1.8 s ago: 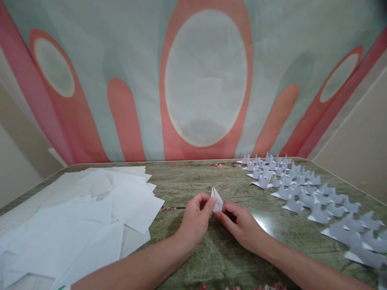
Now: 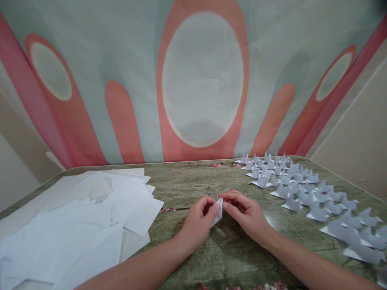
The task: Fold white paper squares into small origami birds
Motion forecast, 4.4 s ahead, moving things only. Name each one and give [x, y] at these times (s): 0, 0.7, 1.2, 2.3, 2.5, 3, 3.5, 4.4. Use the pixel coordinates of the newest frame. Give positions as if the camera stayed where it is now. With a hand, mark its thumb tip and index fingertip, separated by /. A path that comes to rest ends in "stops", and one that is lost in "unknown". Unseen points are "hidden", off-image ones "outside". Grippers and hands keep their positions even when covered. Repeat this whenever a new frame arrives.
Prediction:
right hand: [225, 205]/[219, 200] [225, 205]/[221, 203] [226, 205]/[221, 202] [226, 209]/[222, 209] [225, 207]/[223, 209] [225, 208]/[223, 211] stops

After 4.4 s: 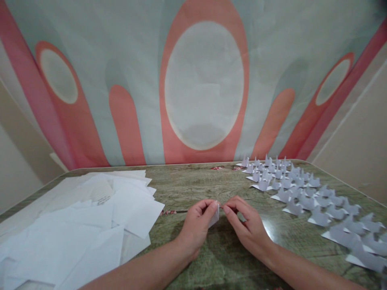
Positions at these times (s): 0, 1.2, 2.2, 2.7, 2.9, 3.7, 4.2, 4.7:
left hand: [218, 203]/[221, 208] [223, 207]/[224, 210] [221, 208]/[221, 213] [221, 208]/[222, 213] [221, 208]/[222, 213] [220, 210]/[221, 215] [220, 210]/[221, 215] [224, 211]/[225, 213]

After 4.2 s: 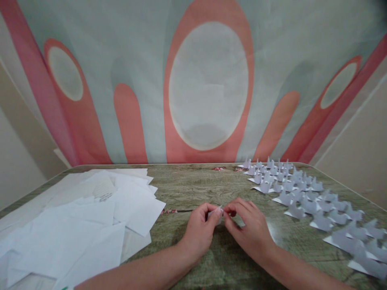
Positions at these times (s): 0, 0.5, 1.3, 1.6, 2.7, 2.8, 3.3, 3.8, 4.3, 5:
folded white paper bird: [218, 213] [220, 212] [218, 211] [218, 211] [216, 211] [216, 211] [219, 213] [218, 213] [218, 212] [221, 205]
left hand: [221, 210]/[222, 215] [225, 212]/[226, 214] [224, 211]/[226, 212] [224, 211]/[226, 212] [223, 209]/[224, 213] [223, 209]/[223, 214] [224, 209]/[227, 206] [223, 209]/[222, 203] [222, 208]/[221, 206] [225, 212]/[216, 198]
right hand: [228, 214]/[225, 216] [230, 211]/[228, 212] [229, 214]/[227, 214] [229, 213]/[227, 215] [227, 215]/[227, 218] [227, 216]/[227, 218] [227, 209]/[228, 217] [229, 206]/[227, 214] [230, 203]/[229, 217] [225, 206]/[226, 215]

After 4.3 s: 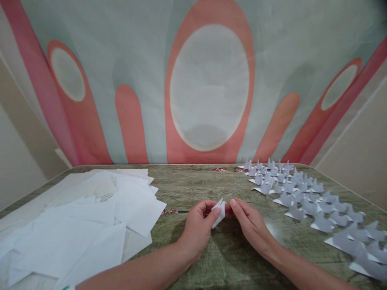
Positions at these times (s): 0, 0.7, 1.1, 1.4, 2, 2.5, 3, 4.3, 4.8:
folded white paper bird: [219, 213] [222, 206] [224, 202] [221, 215] stops
left hand: [223, 208]/[221, 207] [226, 213]/[217, 199] [224, 215]/[217, 200] [215, 225]/[226, 215] [218, 225]/[221, 223] [219, 222]/[217, 225] [218, 217]/[219, 219] [223, 225]/[225, 220] [234, 243]/[224, 221]
right hand: [231, 204]/[230, 218] [226, 207]/[227, 215] [228, 205]/[227, 213] [225, 212]/[225, 217] [227, 214]/[229, 213] [228, 220]/[223, 222] [227, 215]/[224, 217] [226, 212]/[227, 217] [226, 212]/[228, 217]

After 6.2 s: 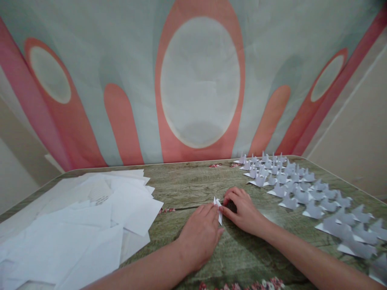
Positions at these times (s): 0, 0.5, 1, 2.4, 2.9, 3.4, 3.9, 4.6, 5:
folded white paper bird: [218, 210] [218, 210] [219, 211] [218, 210] [216, 210] [216, 210] [214, 203] stops
left hand: [224, 230]/[222, 211] [225, 230]/[222, 213] [223, 233]/[220, 213] [218, 220]/[220, 217] [213, 212]/[212, 207] [212, 214]/[210, 195] [213, 206]/[209, 190] [216, 206]/[216, 207] [215, 204]/[215, 205]
right hand: [222, 208]/[225, 206] [221, 208]/[226, 206] [227, 209]/[221, 210] [222, 208]/[224, 208] [221, 209]/[222, 208] [221, 209]/[221, 209] [218, 209]/[218, 209] [219, 209]/[220, 215] [219, 207]/[219, 214]

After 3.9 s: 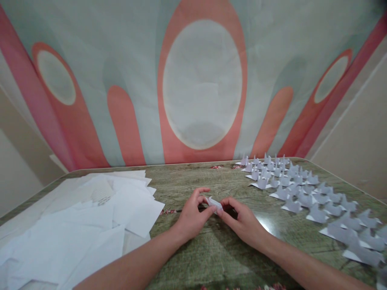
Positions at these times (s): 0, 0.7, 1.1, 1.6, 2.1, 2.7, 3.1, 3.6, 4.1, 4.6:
folded white paper bird: [215, 205] [213, 207] [213, 207] [213, 204] [209, 198] [217, 205] [217, 210] stops
left hand: [214, 208]/[211, 191] [218, 208]/[217, 209] [217, 206]/[216, 207] [214, 202]/[213, 204] [210, 195]/[208, 197] [217, 209]/[216, 202] [216, 218]/[219, 218] [215, 219]/[217, 220] [215, 214]/[214, 217] [216, 214]/[212, 214]
right hand: [219, 211]/[219, 211] [221, 211]/[222, 217] [221, 209]/[220, 216] [222, 206]/[222, 214] [225, 201]/[224, 208] [226, 209]/[223, 210] [224, 216]/[224, 221] [224, 217]/[221, 219] [223, 215]/[225, 220] [224, 215]/[224, 219]

